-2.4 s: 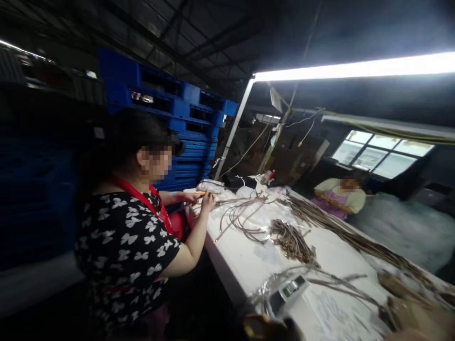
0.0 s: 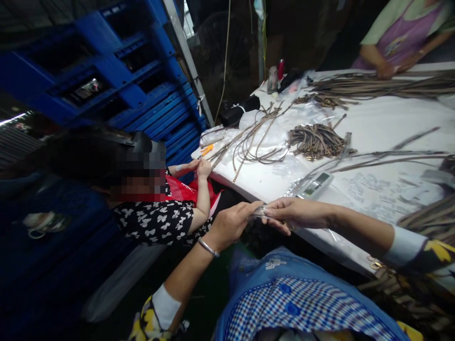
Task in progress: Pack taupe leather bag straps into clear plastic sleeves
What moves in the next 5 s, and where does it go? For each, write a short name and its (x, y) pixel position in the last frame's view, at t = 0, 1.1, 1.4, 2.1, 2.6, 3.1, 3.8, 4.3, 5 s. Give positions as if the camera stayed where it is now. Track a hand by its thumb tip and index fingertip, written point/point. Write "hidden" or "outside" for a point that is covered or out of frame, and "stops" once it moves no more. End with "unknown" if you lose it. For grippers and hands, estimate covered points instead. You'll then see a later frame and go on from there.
taupe leather strap in clear plastic sleeve: (260, 211) (312, 175) (299, 193) (294, 208) (281, 230) (272, 257) (270, 251) (280, 266) (285, 232)
left hand: (253, 219)/(260, 202) (310, 192)/(322, 202) (289, 191)/(300, 199) (293, 219)/(301, 218) (272, 241)/(286, 257) (271, 260)/(271, 241) (247, 248)/(255, 268) (278, 265)/(284, 254) (267, 258)/(278, 270)
right hand: (267, 213)/(267, 226) (312, 159)/(301, 154) (312, 197)/(302, 197) (304, 198)/(296, 213) (295, 235)/(283, 224) (279, 254)/(280, 269) (284, 264)/(285, 260) (280, 260)/(273, 276) (297, 233)/(288, 225)

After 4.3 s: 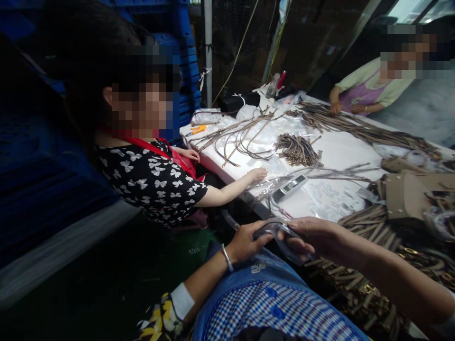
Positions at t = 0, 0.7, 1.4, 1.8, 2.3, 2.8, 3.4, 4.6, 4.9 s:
taupe leather strap in clear plastic sleeve: (280, 235) (287, 208) (297, 228) (333, 183) (347, 178) (333, 178) (330, 180) (301, 175) (296, 181)
left hand: (273, 237)/(276, 229) (277, 225)/(279, 238) (262, 212)/(278, 211) (317, 199)/(318, 204) (355, 190)/(352, 197) (330, 191)/(325, 198) (328, 187)/(325, 182) (306, 176)/(299, 177) (303, 184)/(296, 185)
right hand: (293, 225)/(283, 239) (293, 211)/(285, 205) (311, 238)/(296, 247) (355, 184)/(335, 179) (347, 179)/(332, 173) (341, 179)/(326, 175) (337, 182)/(323, 177) (317, 183)/(312, 182) (307, 186)/(309, 186)

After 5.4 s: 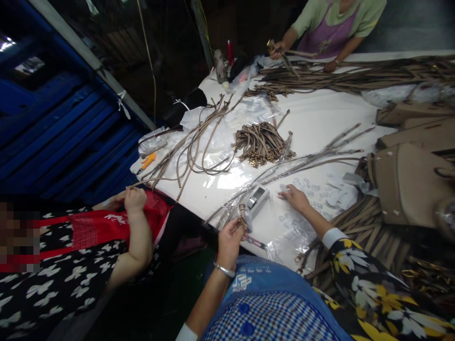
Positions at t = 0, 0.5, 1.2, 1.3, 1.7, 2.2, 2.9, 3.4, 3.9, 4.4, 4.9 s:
taupe leather strap in clear plastic sleeve: (243, 219) (249, 220) (249, 219) (251, 219) (261, 224) (268, 226) (274, 228) stops
small white paper label: hidden (272, 225) (261, 220) (260, 219) (255, 216) (261, 219) (283, 251) (280, 246) (278, 242) (272, 228) (272, 227)
left hand: (247, 224)/(244, 217) (250, 221)/(250, 218) (251, 225)/(250, 219) (253, 226)/(251, 220) (262, 230)/(259, 224) (267, 235)/(266, 229) (273, 232)/(270, 226) (269, 236)/(272, 227) unknown
right hand: (280, 191)/(281, 191) (271, 226)/(268, 224) (268, 230)/(264, 231) (266, 229)/(263, 231) (265, 236)/(257, 230) (271, 231)/(266, 233) (279, 229)/(271, 229) (274, 237)/(273, 238) (277, 242)/(274, 241) (277, 229)/(272, 233) (277, 227)/(274, 230)

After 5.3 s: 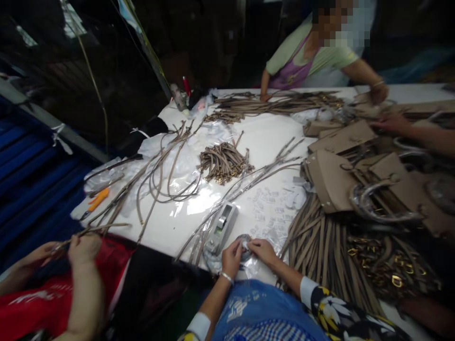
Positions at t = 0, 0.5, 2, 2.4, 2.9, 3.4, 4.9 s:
taupe leather strap in clear plastic sleeve: (244, 247) (241, 246) (241, 245) (241, 246) (242, 241) (256, 245) hidden
left hand: (242, 245)/(243, 240) (241, 246)/(243, 242) (242, 244)/(243, 243) (239, 241)/(240, 243) (241, 240)/(242, 243) (262, 236)/(260, 237) (224, 253)/(227, 254)
right hand: (247, 245)/(246, 250) (245, 244)/(245, 252) (244, 246)/(246, 241) (248, 252)/(248, 256) (248, 250)/(241, 242) (255, 255)/(255, 250) (255, 181)/(257, 182)

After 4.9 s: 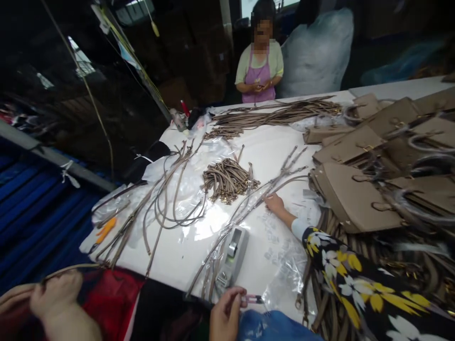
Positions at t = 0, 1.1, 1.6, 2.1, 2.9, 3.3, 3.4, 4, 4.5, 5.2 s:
taupe leather strap in clear plastic sleeve: (256, 202) hidden (226, 207) outside outside outside outside outside outside outside

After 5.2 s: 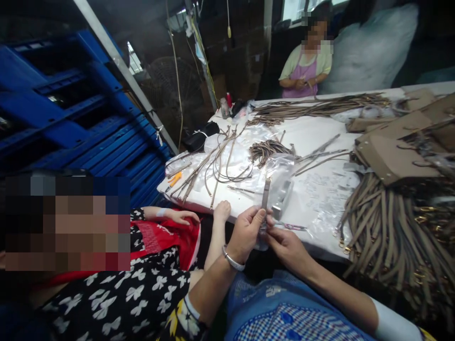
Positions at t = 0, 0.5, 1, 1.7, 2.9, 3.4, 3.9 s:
taupe leather strap in clear plastic sleeve: (265, 207) (274, 265) (274, 254) (262, 237) (260, 235) (255, 232) (260, 234)
pink-handled thread snips: (291, 226) (291, 226) (288, 228) (275, 246) (273, 250) stops
left hand: (265, 210)/(273, 215) (258, 268)/(266, 277) (273, 262)/(276, 273) (267, 237)/(270, 242) (259, 239)/(265, 246) (258, 238)/(264, 246) (264, 241)/(268, 250)
right hand: (263, 237)/(259, 242) (292, 263)/(293, 273) (288, 226)/(289, 224) (283, 258)/(281, 259) (278, 247)/(270, 259) stops

